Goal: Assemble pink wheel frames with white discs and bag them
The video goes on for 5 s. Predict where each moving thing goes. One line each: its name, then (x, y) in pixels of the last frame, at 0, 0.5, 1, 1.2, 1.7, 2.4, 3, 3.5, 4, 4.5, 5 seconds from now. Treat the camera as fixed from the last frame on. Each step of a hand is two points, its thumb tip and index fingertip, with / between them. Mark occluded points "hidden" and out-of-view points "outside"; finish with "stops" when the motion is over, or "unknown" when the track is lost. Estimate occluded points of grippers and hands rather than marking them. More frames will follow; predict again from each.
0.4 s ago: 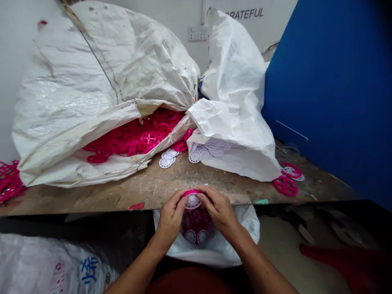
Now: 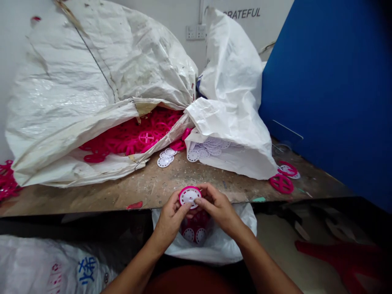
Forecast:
pink wheel frame: (190, 196) (185, 226) hidden hidden hidden hidden hidden hidden hidden hidden hidden
white slotted disc: (190, 198) (185, 227) hidden hidden hidden hidden hidden hidden hidden hidden hidden
pink wheel frame: hidden hidden hidden (124, 144) (191, 185) (195, 196) (187, 206) hidden hidden hidden hidden
white slotted disc: hidden hidden hidden (207, 154) (197, 187) (195, 198) (196, 211) (189, 233) stops
pink wheel frame: hidden hidden hidden hidden hidden hidden hidden hidden (141, 143) (163, 186) (188, 191)
left hand: (192, 202)/(191, 192) (180, 235)/(186, 224) (130, 143)/(132, 141) (133, 145)/(132, 146) (186, 184)/(188, 179) (197, 202)/(196, 190) (186, 211)/(190, 202) (145, 151)/(149, 146) (142, 143)/(143, 138) (162, 189)/(159, 181) (187, 193)/(185, 185)
right hand: (196, 198)/(194, 191) (195, 161)/(192, 153) (199, 152)/(197, 151) (210, 149)/(208, 150) (208, 194)/(198, 191) (202, 197)/(198, 189) (188, 200)/(187, 205) (211, 158)/(211, 149) (210, 157)/(208, 158) (221, 159)/(222, 151) (212, 178)/(210, 172)

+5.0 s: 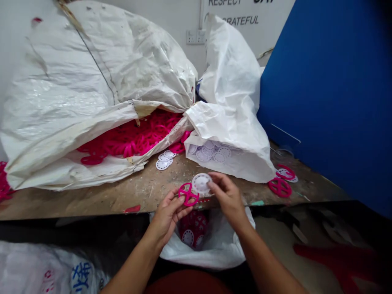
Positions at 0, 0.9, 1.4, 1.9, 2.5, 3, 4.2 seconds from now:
pink wheel frame: (188, 194) (192, 206) hidden hidden hidden hidden hidden
white slotted disc: (203, 185) (192, 208) hidden hidden hidden hidden hidden
pink wheel frame: hidden hidden hidden hidden (188, 193) (191, 193) (187, 204)
white slotted disc: hidden hidden hidden hidden (196, 189) (192, 199) (187, 207)
left hand: (186, 197)/(184, 188) (194, 212)/(191, 201) (150, 176)/(154, 171) (140, 141)/(142, 141) (183, 206)/(185, 201) (188, 193)/(188, 185) (182, 207)/(188, 205)
right hand: (212, 182)/(209, 175) (197, 212)/(195, 203) (215, 161)/(216, 155) (217, 158)/(217, 155) (201, 183)/(202, 187) (199, 196)/(193, 185) (193, 208)/(191, 200)

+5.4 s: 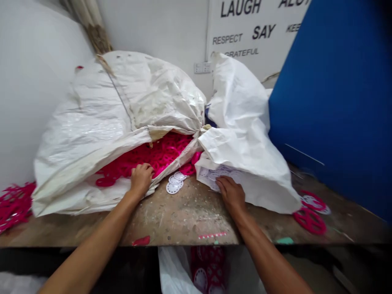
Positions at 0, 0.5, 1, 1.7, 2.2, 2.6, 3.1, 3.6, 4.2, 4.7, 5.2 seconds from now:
pink wheel frame: (146, 170) (195, 210) (210, 223) hidden hidden hidden hidden hidden hidden hidden hidden
white slotted disc: hidden (211, 206) (211, 231) hidden hidden hidden hidden hidden hidden hidden hidden
pink wheel frame: hidden hidden hidden hidden hidden (138, 175) (146, 179) (199, 211) (206, 222) (206, 224) (207, 249)
white slotted disc: hidden hidden hidden hidden hidden hidden (217, 193) (218, 207) (207, 224) (207, 231) (207, 249)
left hand: (154, 173)/(156, 174) (190, 213)/(187, 209) (207, 228)/(207, 215) (172, 210)/(175, 199) (134, 176)/(134, 175) (136, 180)/(139, 173) (139, 181)/(141, 180) (203, 230)/(207, 227) (211, 232)/(208, 219) (209, 238)/(209, 223) (211, 266)/(212, 249)
right hand: (219, 183)/(217, 179) (220, 206)/(218, 196) (220, 220)/(213, 216) (213, 194)/(213, 182) (216, 188)/(215, 184) (222, 188)/(220, 186) (221, 197)/(220, 191) (231, 210)/(229, 211) (218, 227)/(216, 217) (221, 226)/(216, 223) (219, 235)/(213, 222)

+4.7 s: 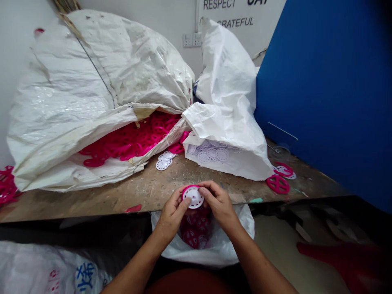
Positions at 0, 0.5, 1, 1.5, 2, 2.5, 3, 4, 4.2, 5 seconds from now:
pink wheel frame: (192, 193) (193, 212) (198, 224) (198, 224) (198, 224) (198, 224) (198, 224) hidden hidden hidden
white slotted disc: (193, 198) (193, 212) (198, 224) (198, 224) (198, 224) (198, 224) (198, 224) hidden hidden hidden
pink wheel frame: hidden hidden (123, 158) (156, 173) (188, 192) (190, 192) (190, 205) (202, 224) stops
white slotted disc: hidden hidden hidden (198, 167) (194, 186) (190, 199) (190, 207) (202, 224) stops
pink wheel frame: hidden hidden hidden hidden hidden hidden hidden (125, 153) (155, 172) (190, 192)
white slotted disc: hidden hidden hidden hidden hidden hidden hidden (213, 155) (206, 169) (191, 194)
left hand: (190, 198)/(192, 187) (192, 218)/(194, 208) (124, 158)/(128, 155) (147, 182)/(153, 180) (188, 192)/(186, 181) (186, 194)/(188, 186) (190, 212)/(191, 201) (128, 154)/(131, 151) (153, 172)/(150, 169) (192, 198)/(190, 187)
right hand: (201, 188)/(197, 187) (199, 195)/(195, 187) (201, 161)/(201, 156) (198, 161)/(197, 167) (196, 184)/(194, 181) (196, 188)/(191, 186) (193, 197)/(189, 190) (216, 155)/(218, 149) (208, 168)/(209, 161) (198, 191)/(195, 186)

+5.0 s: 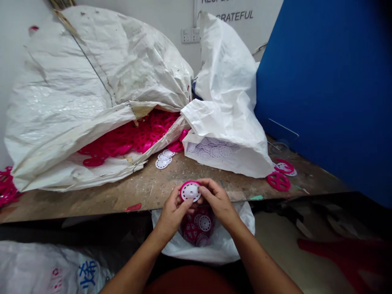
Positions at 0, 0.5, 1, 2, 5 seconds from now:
pink wheel frame: (190, 190) (182, 221) hidden hidden hidden
white slotted disc: (190, 193) (182, 222) hidden hidden hidden
pink wheel frame: hidden hidden (130, 148) (190, 186) hidden
left hand: (191, 197)/(190, 186) (175, 216)/(178, 201) (139, 149)/(140, 149) (185, 186)/(189, 182) (201, 195)/(199, 189)
right hand: (198, 189)/(195, 184) (203, 159)/(202, 156) (202, 155)/(202, 153) (196, 184)/(192, 183) (204, 194)/(201, 192)

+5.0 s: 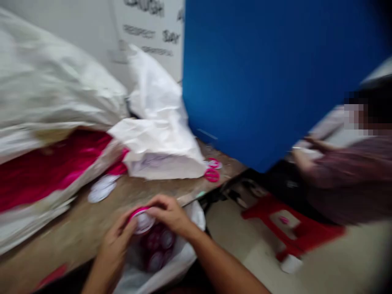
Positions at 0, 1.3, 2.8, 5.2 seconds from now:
left hand: (141, 215)/(142, 209) (42, 193)/(45, 188) (129, 218)/(130, 208) (78, 231)/(81, 223)
right hand: (143, 213)/(142, 212) (159, 172)/(161, 168) (143, 208)/(141, 203) (145, 152)/(147, 152)

